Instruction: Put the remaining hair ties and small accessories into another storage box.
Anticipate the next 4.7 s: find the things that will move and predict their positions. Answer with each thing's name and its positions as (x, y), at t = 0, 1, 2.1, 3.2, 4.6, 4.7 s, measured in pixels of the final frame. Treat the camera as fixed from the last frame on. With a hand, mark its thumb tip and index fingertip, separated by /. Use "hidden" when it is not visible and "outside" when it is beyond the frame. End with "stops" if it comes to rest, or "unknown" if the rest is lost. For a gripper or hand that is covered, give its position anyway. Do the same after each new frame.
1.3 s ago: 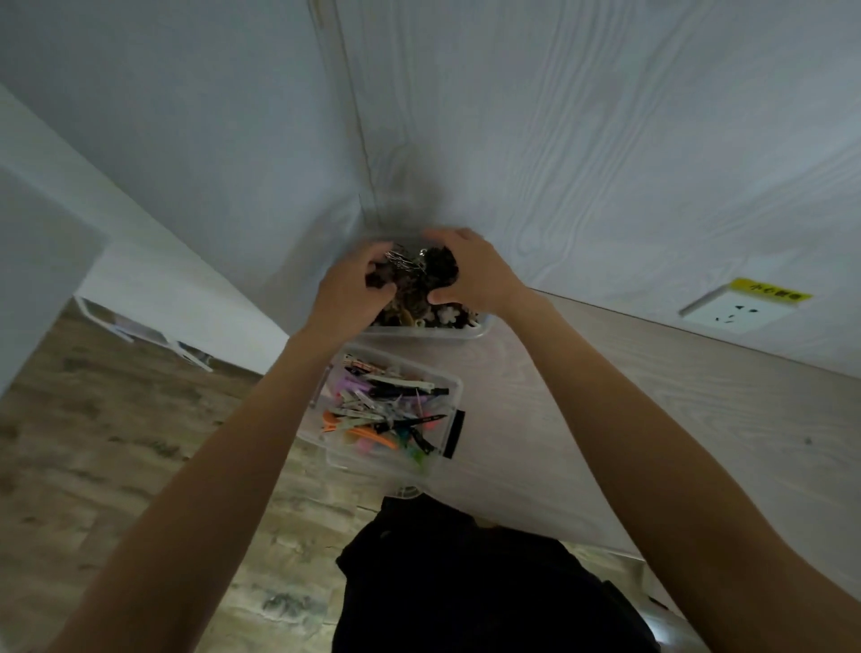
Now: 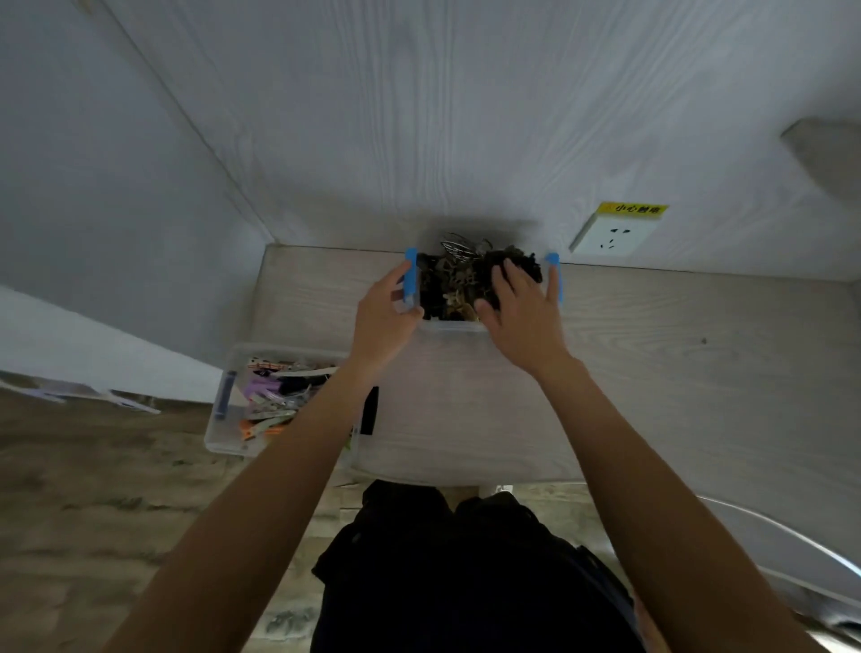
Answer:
clear box with black latches holding colorful hair clips: (289, 404) (305, 411) (292, 296) (296, 294) (315, 305) (316, 303)
clear lid with bear sticker: hidden hidden (294, 412) (285, 355) (312, 294) (314, 292)
left hand: (420, 307)/(405, 261) (245, 391)/(219, 369) (264, 329)/(250, 296) (252, 391)/(240, 378) (264, 317)/(235, 310) (268, 318)/(244, 306)
right hand: (481, 295)/(497, 267) (360, 381)/(364, 347) (341, 309)/(336, 285) (343, 360)/(347, 328) (357, 298)/(385, 270) (362, 295)/(388, 280)

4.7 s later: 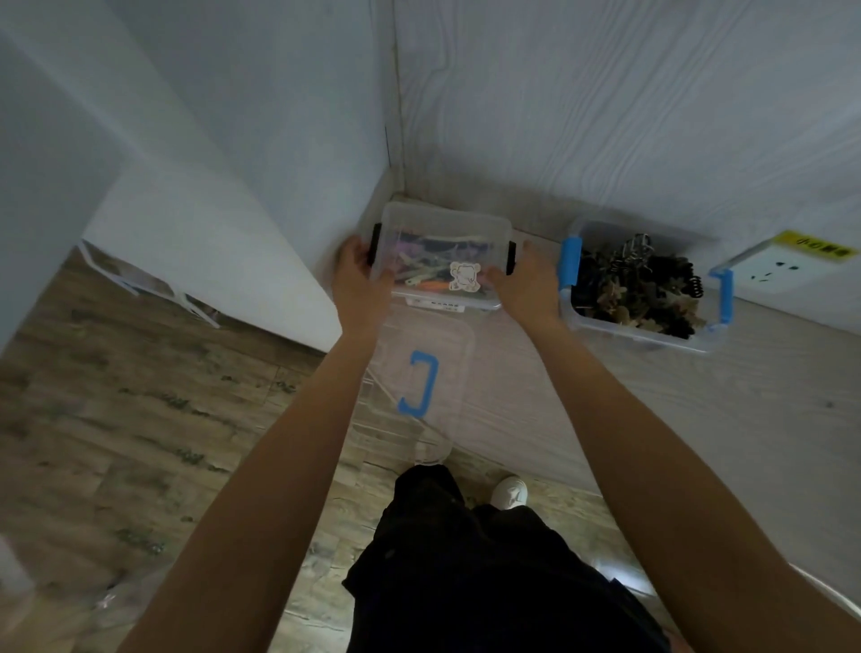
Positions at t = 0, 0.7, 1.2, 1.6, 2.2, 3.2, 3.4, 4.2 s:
clear box with black latches holding colorful hair clips: (441, 263) (443, 235) (435, 228) stops
clear lid with bear sticker: (441, 252) (444, 225) (436, 215) stops
clear lid with blue handle: (409, 384) (409, 384) (409, 384) (419, 388) (642, 290) (651, 280) (646, 284) (638, 279)
left hand: (395, 266)/(370, 249) (434, 245)/(396, 207) (428, 247)/(403, 212) (380, 385)/(363, 385) (558, 332)/(614, 325) (586, 278)/(565, 270) (576, 278)/(556, 285) (574, 274)/(542, 269)
right hand: (489, 267)/(514, 258) (449, 274)/(477, 238) (451, 267)/(482, 227) (449, 341)/(457, 310) (731, 332)/(734, 290) (735, 310)/(735, 295) (730, 296)/(732, 284) (713, 296)/(711, 309)

